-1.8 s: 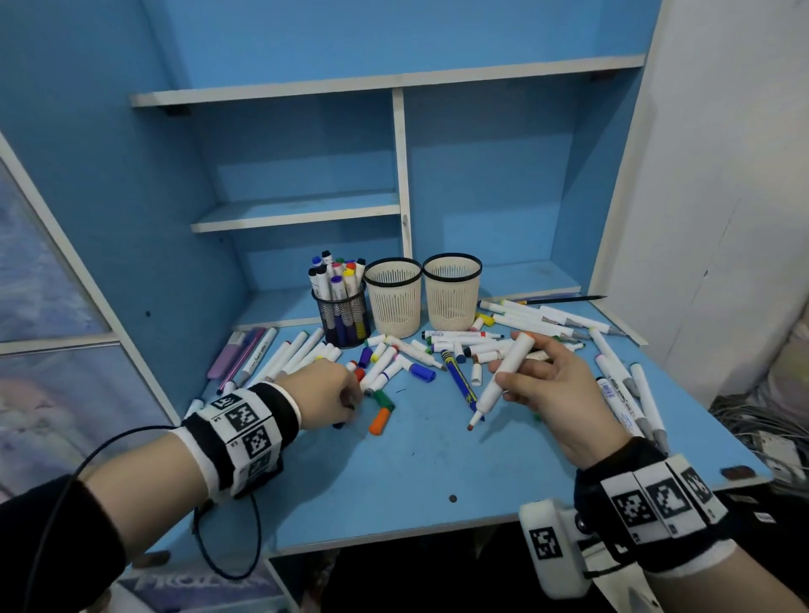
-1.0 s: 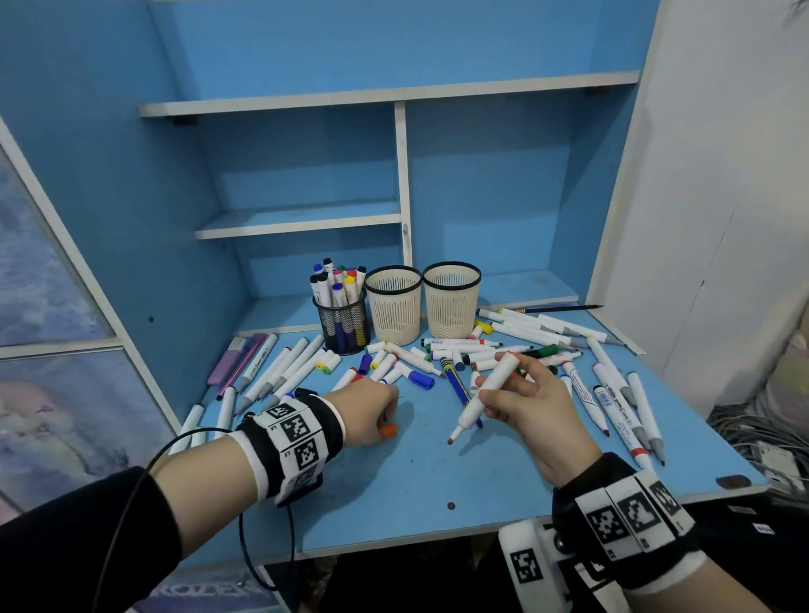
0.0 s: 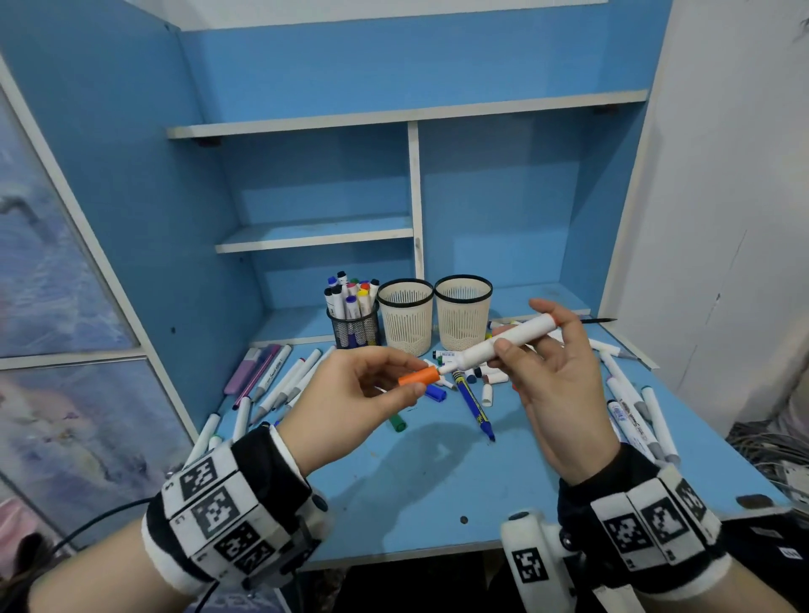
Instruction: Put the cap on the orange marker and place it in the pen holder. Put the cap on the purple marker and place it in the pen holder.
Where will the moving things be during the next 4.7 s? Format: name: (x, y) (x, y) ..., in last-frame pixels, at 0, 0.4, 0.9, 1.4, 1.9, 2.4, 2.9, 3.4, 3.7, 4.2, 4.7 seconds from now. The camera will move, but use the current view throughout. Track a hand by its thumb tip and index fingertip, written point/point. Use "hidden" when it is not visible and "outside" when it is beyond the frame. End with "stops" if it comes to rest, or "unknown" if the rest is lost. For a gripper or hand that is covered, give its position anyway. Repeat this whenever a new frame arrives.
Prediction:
white marker with orange tip: (499, 343) (468, 336) (443, 338) (420, 311) (414, 270) (414, 291) stops
orange cap: (418, 377) (395, 360) (381, 376) (397, 342) (402, 292) hidden hidden hidden hidden hidden hidden
white marker with purple tip: hidden hidden hidden (287, 460) (287, 460) (279, 475) (286, 431) (338, 453) (385, 464) (391, 462) (392, 466)
left hand: (423, 387)/(431, 372) (403, 365)/(411, 350) (376, 358)/(392, 384) (301, 430)/(304, 419) (299, 457)/(314, 420) (304, 460)/(321, 430) (305, 421)/(317, 401) (316, 443)/(311, 428) (358, 466)/(351, 457) (364, 462)/(360, 456) (364, 465)/(360, 455)
right hand: (499, 340)/(525, 303) (464, 339)/(493, 317) (437, 346)/(462, 320) (421, 312)/(419, 286) (427, 265)/(413, 250) (407, 293)/(403, 285) (421, 320)/(407, 316) (430, 375)/(414, 376) (409, 379)/(392, 380) (390, 402)/(362, 368) (384, 401)/(372, 382)

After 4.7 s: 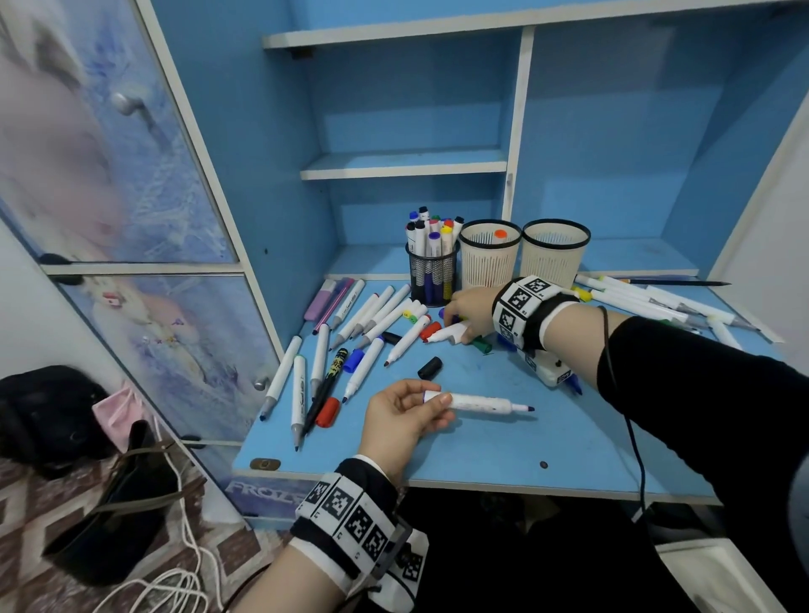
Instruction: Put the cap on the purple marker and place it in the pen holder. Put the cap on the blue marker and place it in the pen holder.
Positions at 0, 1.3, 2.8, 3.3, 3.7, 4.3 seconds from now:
white marker with purple tip: (477, 403) (475, 403) (481, 409) (443, 252) (449, 192) (477, 215)
purple cap: hidden (567, 379) (536, 416) (489, 268) (476, 217) hidden
blue-bodied marker with yellow label: (573, 383) (573, 383) (573, 383) (587, 361) (589, 357) (603, 289)
left hand: (445, 399)/(441, 390) (441, 398)/(438, 389) (450, 402)/(455, 403) (427, 243)/(420, 240) (440, 175)/(433, 168) (483, 216)/(480, 204)
right hand: (460, 344)/(446, 324) (559, 385)/(560, 365) (522, 421)/(520, 405) (557, 366)/(550, 352) (566, 373)/(570, 364) (568, 335)/(560, 312)

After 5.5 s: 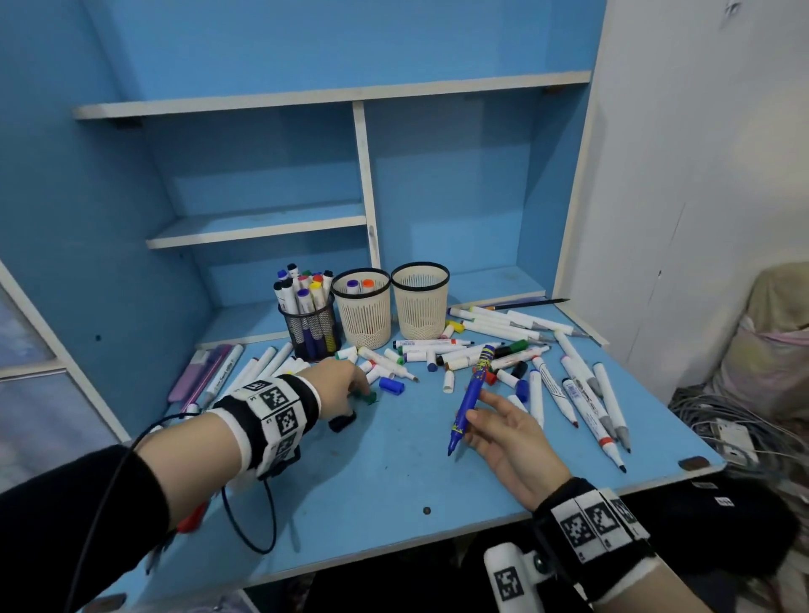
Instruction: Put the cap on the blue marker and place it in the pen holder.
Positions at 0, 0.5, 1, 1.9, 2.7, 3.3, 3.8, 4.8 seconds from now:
blue-bodied marker with yellow label: (470, 399) (565, 363) (629, 365) (526, 375) (446, 374) (437, 380) (413, 371) (389, 244)
slim blue cap: hidden hidden hidden (412, 359) (373, 401) (364, 400) (366, 395) (356, 268)
left hand: (346, 408)/(367, 390) (489, 391)/(490, 378) (526, 397)/(525, 381) (421, 357)/(435, 357) (392, 413)/(390, 393) (371, 404)/(382, 397) (348, 403)/(358, 412) (272, 434)/(262, 416)
right hand: (460, 411)/(465, 389) (570, 382)/(557, 355) (636, 389)/(612, 361) (513, 396)/(516, 371) (444, 377)/(450, 356) (419, 391)/(431, 370) (386, 391)/(394, 371) (391, 245)/(395, 228)

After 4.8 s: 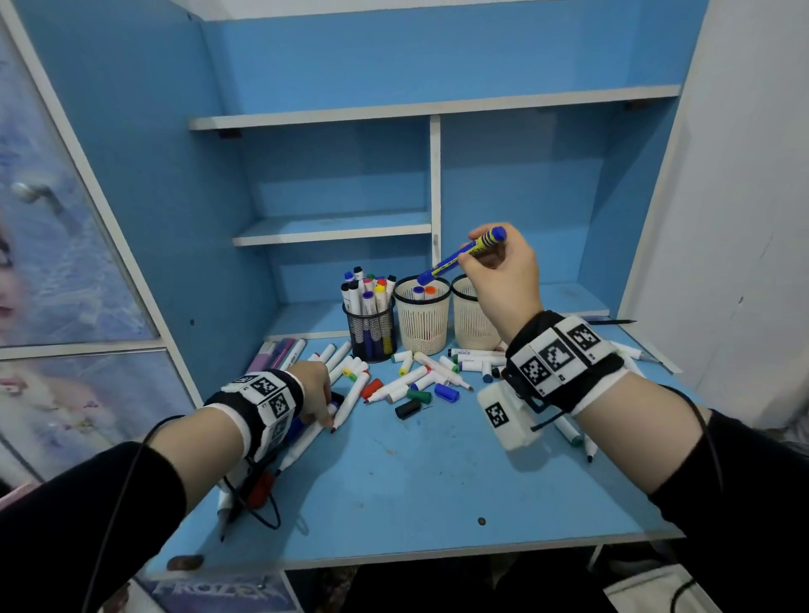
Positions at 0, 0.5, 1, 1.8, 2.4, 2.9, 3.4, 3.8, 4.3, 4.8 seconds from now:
blue-bodied marker with yellow label: (464, 254) (471, 246) (442, 280) (435, 293) stops
white marker with blue end: (302, 444) (330, 373) (366, 373) (379, 483) (419, 472) (414, 468) (413, 466) (410, 468) (418, 476) (418, 460)
blue cap: (446, 393) (446, 393) (446, 393) (446, 393) (440, 391) (438, 387) (482, 459) (474, 483) (471, 474) (468, 464)
left hand: (332, 427)/(322, 409) (337, 361)/(337, 343) (361, 368)/(362, 352) (354, 473)/(353, 459) (393, 468)/(391, 452) (385, 465)/(385, 449) (383, 465)/(383, 448) (385, 466)/(384, 449) (400, 485)/(400, 466) (393, 461)/(378, 447)
right hand: (463, 255)/(470, 238) (480, 249)/(491, 214) (447, 278)/(439, 267) (450, 385)/(441, 387) (448, 392)/(434, 380) (449, 380)/(439, 379) (490, 455)/(475, 442) (481, 483)/(477, 463) (476, 473)/(464, 454) (478, 460)/(470, 441)

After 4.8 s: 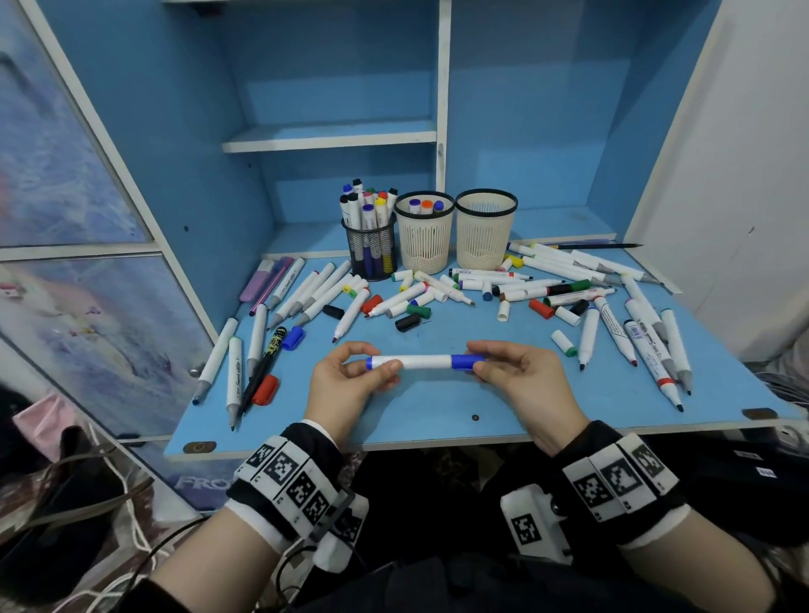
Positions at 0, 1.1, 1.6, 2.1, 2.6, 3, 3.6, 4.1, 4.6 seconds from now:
white marker with blue end: (417, 361) (407, 157) (415, 182) (446, 200) stops
blue cap: (466, 361) (430, 179) hidden hidden hidden hidden hidden hidden hidden
white marker with blue end: (588, 337) (604, 357) (588, 265) (557, 287) (497, 323) (491, 321) (487, 325) stops
blue cap: (292, 337) (292, 337) (292, 337) (292, 337) (292, 337) (292, 337) (306, 341) (358, 335) (423, 357)
left hand: (393, 364)/(379, 351) (399, 138)/(399, 123) (418, 180)/(418, 171) (421, 193)/(421, 192) (284, 353)/(293, 341) (275, 386)/(287, 366) (307, 344)/(311, 330) (361, 343)/(364, 338) (428, 366)/(421, 352)
right hand: (475, 364)/(468, 345) (598, 345)/(594, 339) (578, 274)/(585, 246) (546, 300)/(557, 272) (495, 328)/(503, 310) (489, 320)/(500, 306) (484, 318)/(492, 308) (487, 333)/(493, 312) (486, 321)/(496, 310)

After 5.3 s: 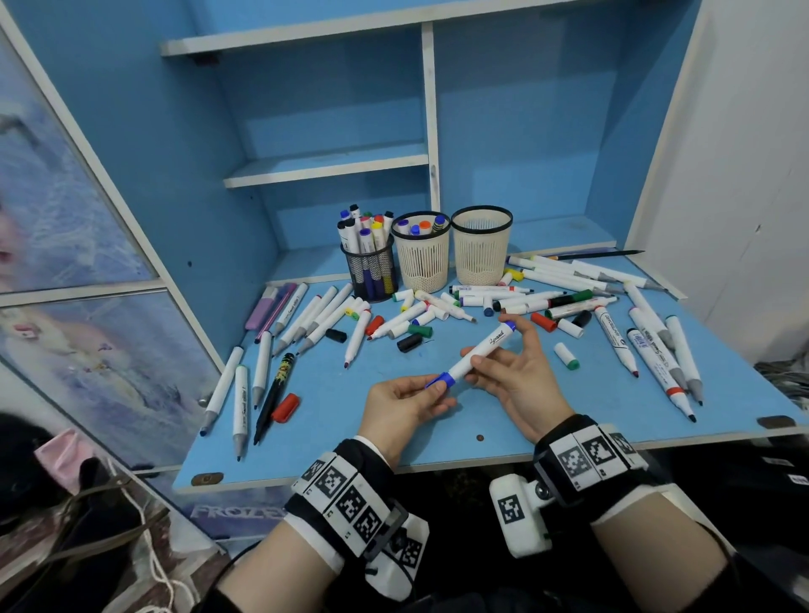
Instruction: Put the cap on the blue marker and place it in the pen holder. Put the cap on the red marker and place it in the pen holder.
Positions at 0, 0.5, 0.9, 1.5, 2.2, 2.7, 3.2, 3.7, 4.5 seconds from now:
white marker with blue end: (482, 350) (475, 352) (479, 344) (496, 168) (450, 188) (437, 223) (445, 214) stops
blue cap: (441, 382) (439, 386) (439, 374) (447, 207) (434, 216) hidden hidden hidden hidden
white marker with red end: (356, 337) (356, 337) (356, 337) (356, 337) (352, 312) (364, 263) (383, 367) (404, 394) (396, 391)
left hand: (442, 386)/(446, 383) (437, 389)/(446, 392) (434, 377)/(438, 376) (364, 312)/(356, 309) (372, 303)/(368, 294) (361, 266)/(353, 263) (363, 358)/(360, 352) (378, 392)/(379, 391) (372, 393)/(371, 385)
right hand: (469, 359)/(494, 318) (466, 368)/(481, 324) (460, 349)/(489, 307) (488, 174)/(510, 128) (450, 190)/(445, 155) (434, 224)/(430, 215) (474, 287)/(462, 289) (478, 310)/(459, 301) (398, 337)/(364, 308)

